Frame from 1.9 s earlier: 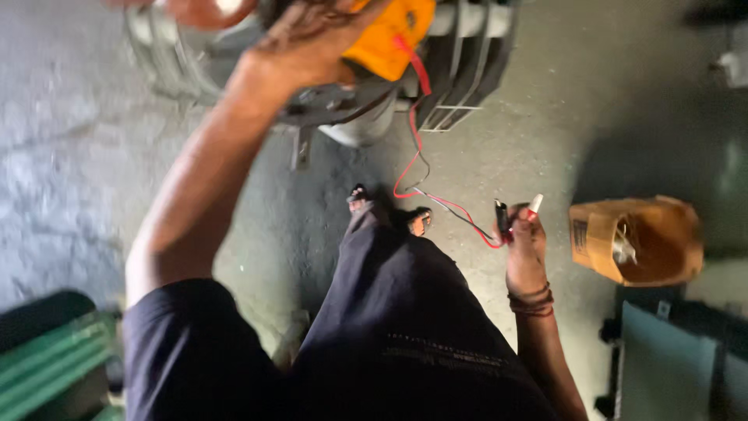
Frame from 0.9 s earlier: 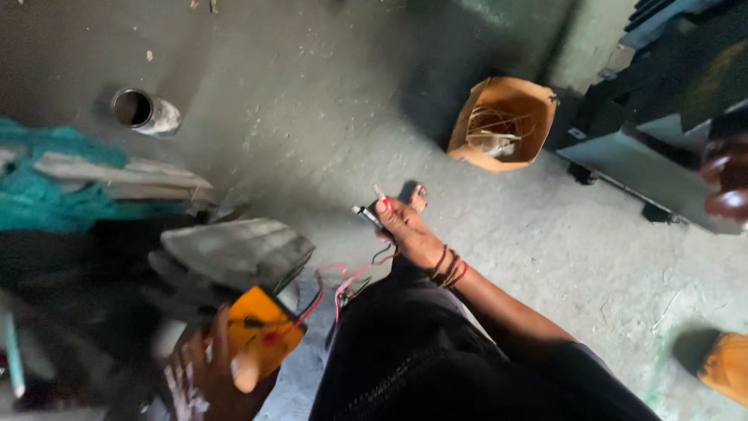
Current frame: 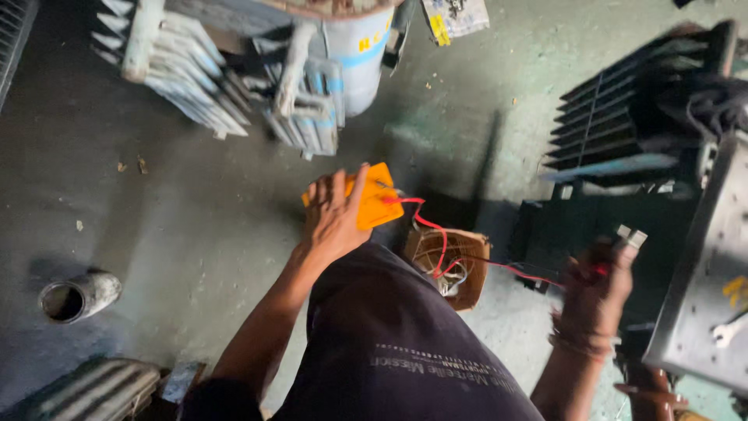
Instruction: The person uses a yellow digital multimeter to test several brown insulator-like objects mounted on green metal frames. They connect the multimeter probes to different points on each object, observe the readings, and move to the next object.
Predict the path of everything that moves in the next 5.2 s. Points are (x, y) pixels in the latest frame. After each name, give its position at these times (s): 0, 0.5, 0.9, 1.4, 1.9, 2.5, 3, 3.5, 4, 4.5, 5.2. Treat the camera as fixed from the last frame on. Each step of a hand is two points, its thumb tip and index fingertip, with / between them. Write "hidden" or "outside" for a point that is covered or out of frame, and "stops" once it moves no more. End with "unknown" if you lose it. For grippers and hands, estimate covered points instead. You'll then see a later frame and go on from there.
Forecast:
yellow digital multimeter: (356, 199) outside outside outside outside outside outside outside outside outside outside
red test probe with lead: (608, 264) (721, 58) outside outside outside outside outside outside outside outside outside
black test clip with lead: (616, 244) (725, 42) outside outside outside outside outside outside outside outside outside
left hand: (369, 226)/(364, 162) (440, 33)/outside outside outside outside outside outside outside outside outside outside
right hand: (636, 253)/(600, 247) outside/(714, 53) outside outside outside outside outside outside outside outside outside

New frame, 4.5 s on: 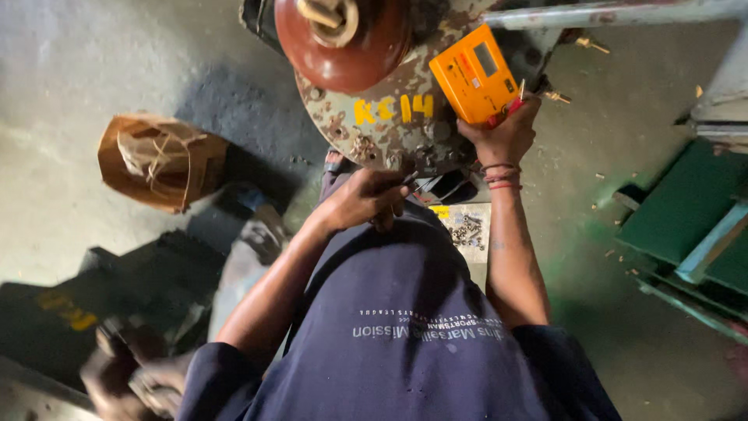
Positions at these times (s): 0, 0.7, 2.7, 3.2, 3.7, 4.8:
yellow digital multimeter: (475, 77) (474, 106) stops
red test probe with lead: (514, 106) (528, 240) (397, 257) (399, 252) (373, 228) (397, 176)
black test clip with lead: (404, 181) (358, 158) hidden hidden hidden hidden
left hand: (404, 191)/(405, 199) (354, 161)/(370, 167) unknown
right hand: (460, 115)/(519, 95) (547, 225)/(526, 246) (414, 246)/(393, 270) (419, 241)/(395, 259) (380, 222)/(376, 221) (542, 121)/(553, 115)

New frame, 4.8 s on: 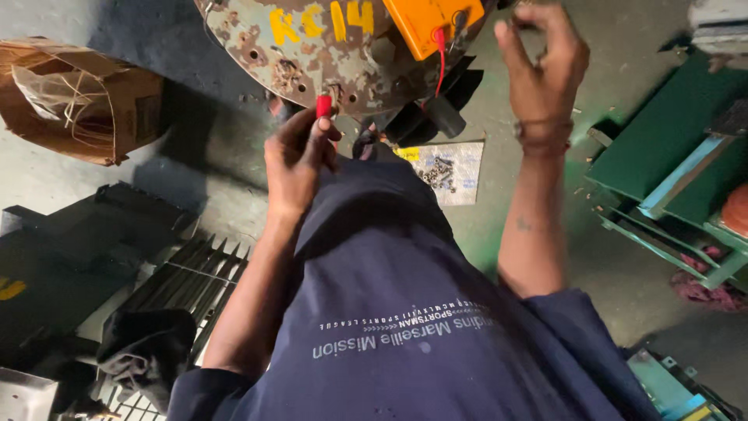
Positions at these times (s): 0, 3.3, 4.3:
yellow digital multimeter: (431, 21) (424, 32) (451, 9)
red test probe with lead: (324, 108) (536, 119) (440, 116)
left hand: (326, 118)/(334, 107) (349, 43)/(351, 24) (356, 61)/(353, 58)
right hand: (502, 29)/(517, 19) (542, 125)/(532, 121) (438, 117)/(446, 114)

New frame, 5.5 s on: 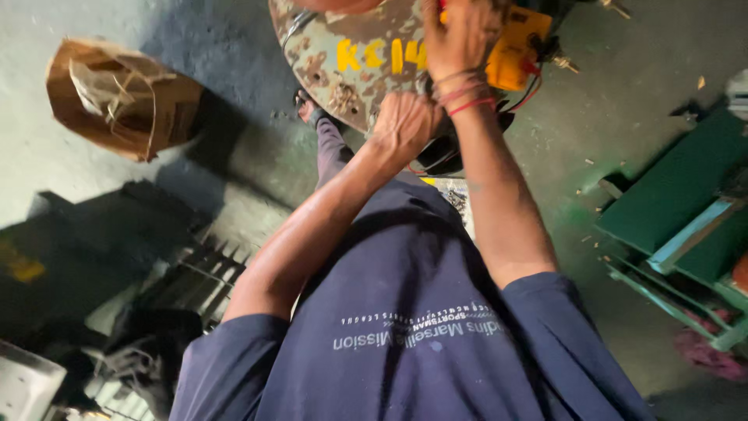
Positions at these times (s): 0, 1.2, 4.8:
red test probe with lead: (442, 9) outside hidden
left hand: (427, 118)/(425, 115) (453, 107)/(459, 100) (428, 111)/(434, 79)
right hand: outside (408, 3)/outside unknown

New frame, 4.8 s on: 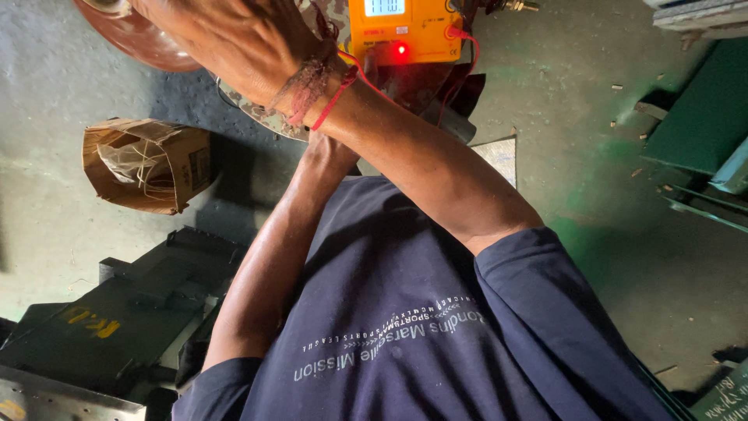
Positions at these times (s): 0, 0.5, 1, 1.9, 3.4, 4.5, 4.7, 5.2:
red test probe with lead: hidden hidden hidden (522, 30) (531, 22) (522, 186) (497, 195) (433, 242)
black test clip with lead: (223, 70) (223, 70) (223, 70) (223, 70) (223, 70) (209, 80) (222, 57) (275, 165)
left hand: (377, 109)/(371, 78) (378, 110)/(368, 67) (372, 106)/(367, 81) (355, 112)/(362, 50) (360, 110)/(360, 58) (218, 81)/(206, 76) (221, 68)/(196, 45) (233, 52)/(227, 53)

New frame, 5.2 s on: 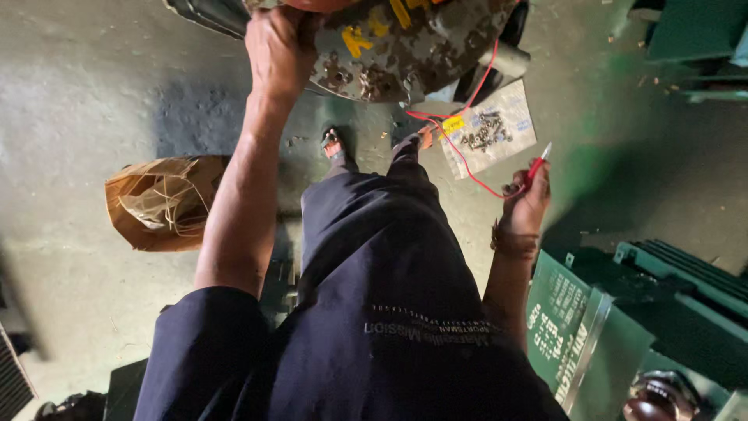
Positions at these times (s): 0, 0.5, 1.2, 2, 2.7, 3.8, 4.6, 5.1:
red test probe with lead: (535, 168) (564, 231) (666, 215) outside outside outside outside outside
black test clip with lead: (376, 127) (431, 207) (649, 189) outside outside outside outside outside
left hand: (321, 13)/(314, 16) (427, 219)/(427, 205) (512, 23)/outside (595, 34)/outside outside outside outside outside
right hand: (546, 169)/(532, 165) (598, 223)/(576, 220) (646, 208)/(638, 215) outside outside outside outside outside

